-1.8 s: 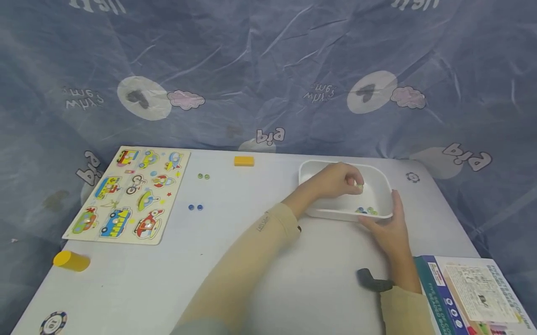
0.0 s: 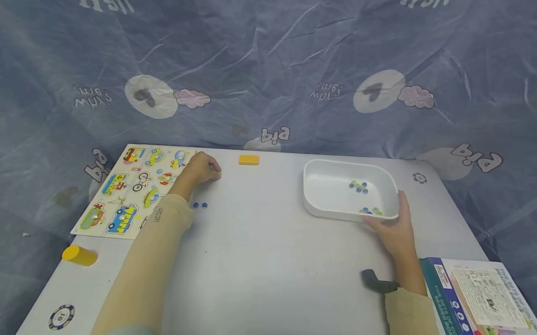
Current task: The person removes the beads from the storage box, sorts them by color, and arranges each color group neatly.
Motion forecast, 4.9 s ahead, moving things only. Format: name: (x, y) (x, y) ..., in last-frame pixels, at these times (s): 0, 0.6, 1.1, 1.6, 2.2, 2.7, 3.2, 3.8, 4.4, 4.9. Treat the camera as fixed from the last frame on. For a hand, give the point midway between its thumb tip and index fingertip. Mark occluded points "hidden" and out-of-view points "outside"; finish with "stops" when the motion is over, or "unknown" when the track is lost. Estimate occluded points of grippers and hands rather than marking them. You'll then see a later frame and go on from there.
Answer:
left hand: (225, 175) (230, 167) (312, 174) (364, 197) (369, 210) (365, 214) (369, 219) (368, 218) (370, 213) (379, 188)

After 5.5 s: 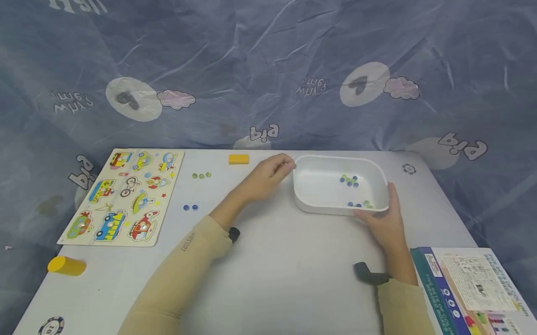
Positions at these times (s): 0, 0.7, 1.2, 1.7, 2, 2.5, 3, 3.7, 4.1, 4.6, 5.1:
green glass bead: (294, 166) (217, 174) hidden hidden hidden hidden hidden (215, 176) stops
left hand: (299, 166) (223, 173) (221, 176) (221, 175) (221, 176) (222, 176) (223, 169) (332, 188) (357, 196) (361, 202) (362, 205)

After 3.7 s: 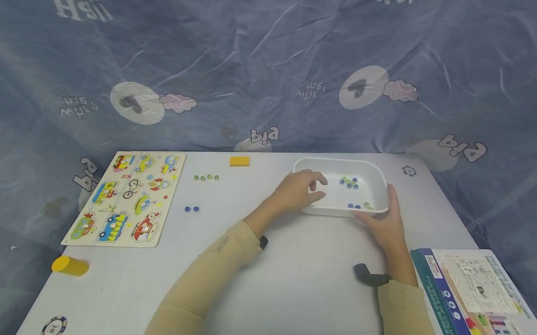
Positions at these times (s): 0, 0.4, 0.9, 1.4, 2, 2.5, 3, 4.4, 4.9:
blue glass bead: (351, 206) (351, 206) hidden hidden hidden (357, 196) (345, 175) (205, 202) (206, 205)
left hand: (331, 189) (357, 197) (361, 204) (361, 206) (359, 204) (365, 199) (351, 177) (211, 205) (212, 208)

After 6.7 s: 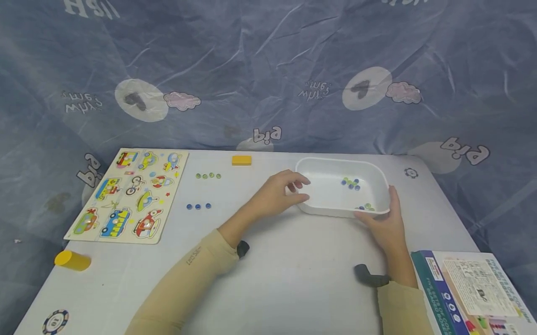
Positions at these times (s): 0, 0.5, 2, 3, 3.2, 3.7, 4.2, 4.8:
green glass bead: hidden hidden hidden (337, 173) (278, 160) (224, 167) (228, 175) (226, 175)
left hand: (313, 192) (346, 195) (365, 209) (341, 172) (284, 162) (231, 166) (234, 174) (232, 176)

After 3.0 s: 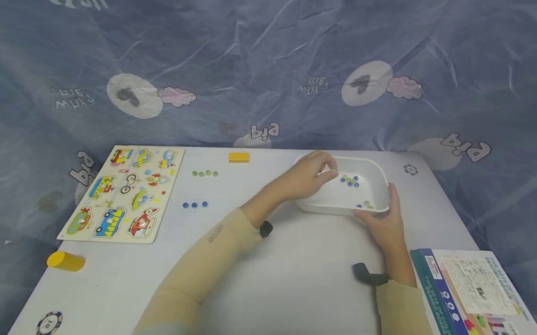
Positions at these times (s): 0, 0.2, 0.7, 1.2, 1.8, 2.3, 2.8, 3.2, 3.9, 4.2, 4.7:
green glass bead: (336, 172) (275, 158) (221, 165) (225, 173) stops
left hand: (340, 170) (282, 161) (228, 164) (231, 172) (229, 174) (229, 175) (256, 163) (314, 179) (361, 198) (365, 202) (370, 205)

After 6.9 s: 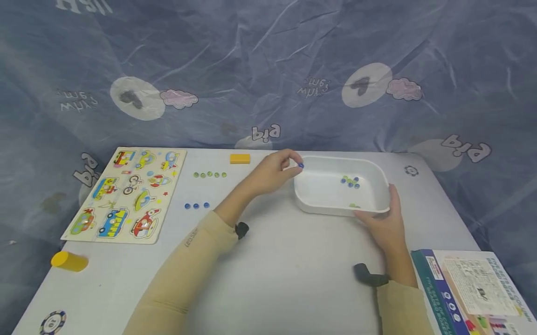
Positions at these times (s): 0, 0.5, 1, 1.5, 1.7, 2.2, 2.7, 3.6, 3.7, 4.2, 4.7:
blue glass bead: (300, 166) (233, 171) (215, 197) (213, 202) stops
left hand: (308, 165) (240, 172) (220, 198) (220, 203) (219, 205) (219, 206) (225, 196) (332, 188) (337, 190) (336, 203) (347, 208)

